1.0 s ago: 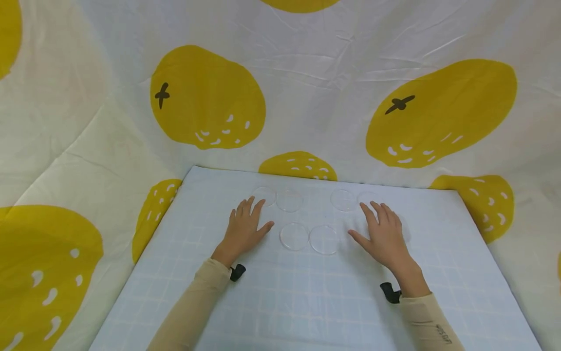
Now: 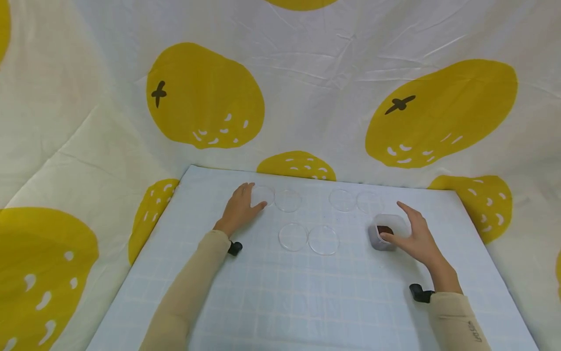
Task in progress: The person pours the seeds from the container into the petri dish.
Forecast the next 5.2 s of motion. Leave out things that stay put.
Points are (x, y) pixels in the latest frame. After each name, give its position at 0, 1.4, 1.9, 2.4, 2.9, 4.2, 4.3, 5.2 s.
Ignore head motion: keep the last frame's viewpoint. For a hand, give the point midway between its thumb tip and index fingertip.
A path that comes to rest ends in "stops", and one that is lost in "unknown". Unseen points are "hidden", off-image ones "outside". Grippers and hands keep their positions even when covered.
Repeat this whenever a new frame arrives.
clear plastic seed container: (388, 232) (388, 231) (387, 231) (377, 223) (357, 216) (306, 189) (303, 188) (284, 185)
right hand: (393, 219) (392, 228) (391, 230) (381, 222) (360, 215) (307, 188) (304, 186) (285, 180)

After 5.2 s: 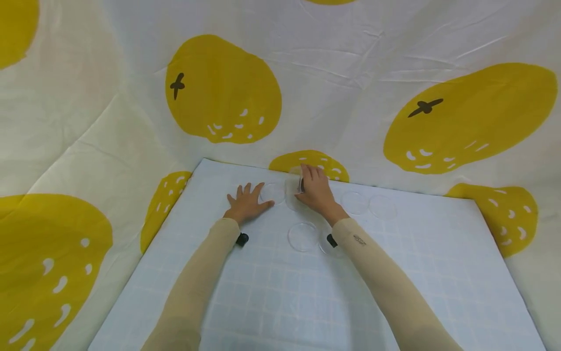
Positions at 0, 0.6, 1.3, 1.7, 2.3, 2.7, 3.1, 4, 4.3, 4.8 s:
clear plastic seed container: (298, 184) (292, 184) (289, 183) stops
right hand: (298, 180) (292, 180) (288, 179) stops

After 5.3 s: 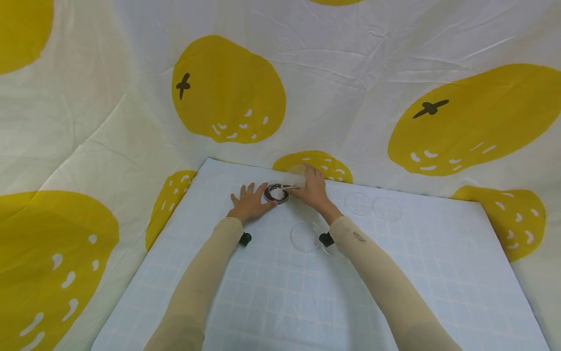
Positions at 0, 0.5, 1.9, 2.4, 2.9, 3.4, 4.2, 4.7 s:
clear plastic seed container: (296, 180) (306, 185) (357, 203) (390, 218) (409, 230) (409, 236) stops
right hand: (295, 177) (305, 179) (362, 202) (396, 219) (416, 229) (415, 237) (423, 238) (429, 225)

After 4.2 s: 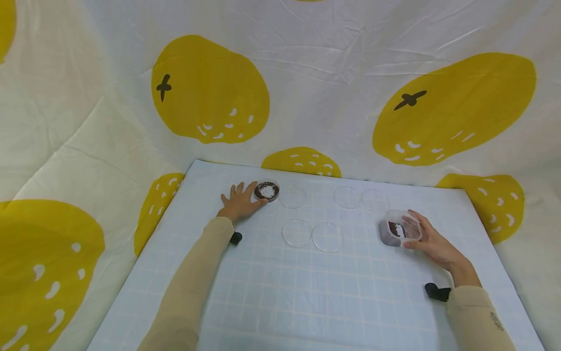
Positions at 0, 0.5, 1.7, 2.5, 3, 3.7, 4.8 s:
right hand: (409, 228) (415, 215) (333, 185) (300, 197) (298, 200) (296, 198) (286, 187)

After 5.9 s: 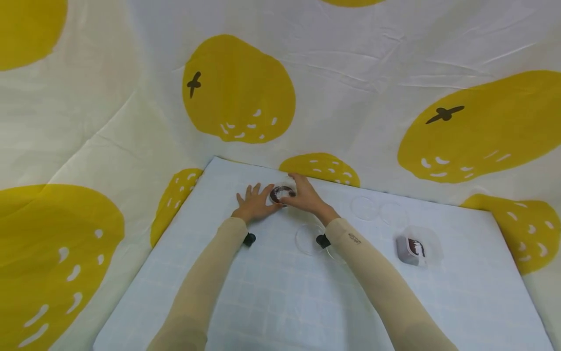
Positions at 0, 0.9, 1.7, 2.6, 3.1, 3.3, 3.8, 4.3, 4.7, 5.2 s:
right hand: (284, 187) (276, 188) (275, 189) (278, 190) (294, 197) (307, 205) (332, 233) (352, 240) (386, 237) (426, 234)

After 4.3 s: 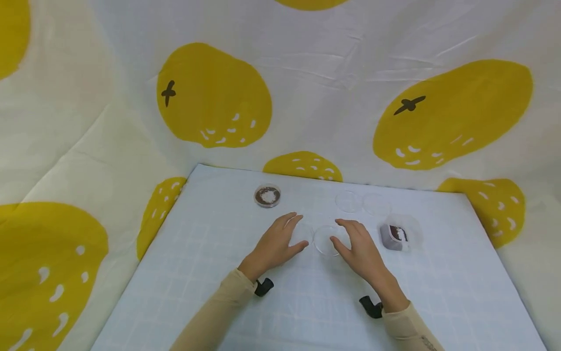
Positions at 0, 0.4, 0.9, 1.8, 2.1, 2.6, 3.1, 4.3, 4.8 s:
clear plastic seed container: (400, 233) (400, 233) (400, 233) (400, 233) (402, 230) (402, 231) (402, 227) (383, 202) (379, 199)
left hand: (304, 232) (325, 219) (343, 201) stops
right hand: (334, 232) (367, 227) (403, 221) (413, 227) (410, 230) (408, 232) (408, 227) (388, 201) (382, 198)

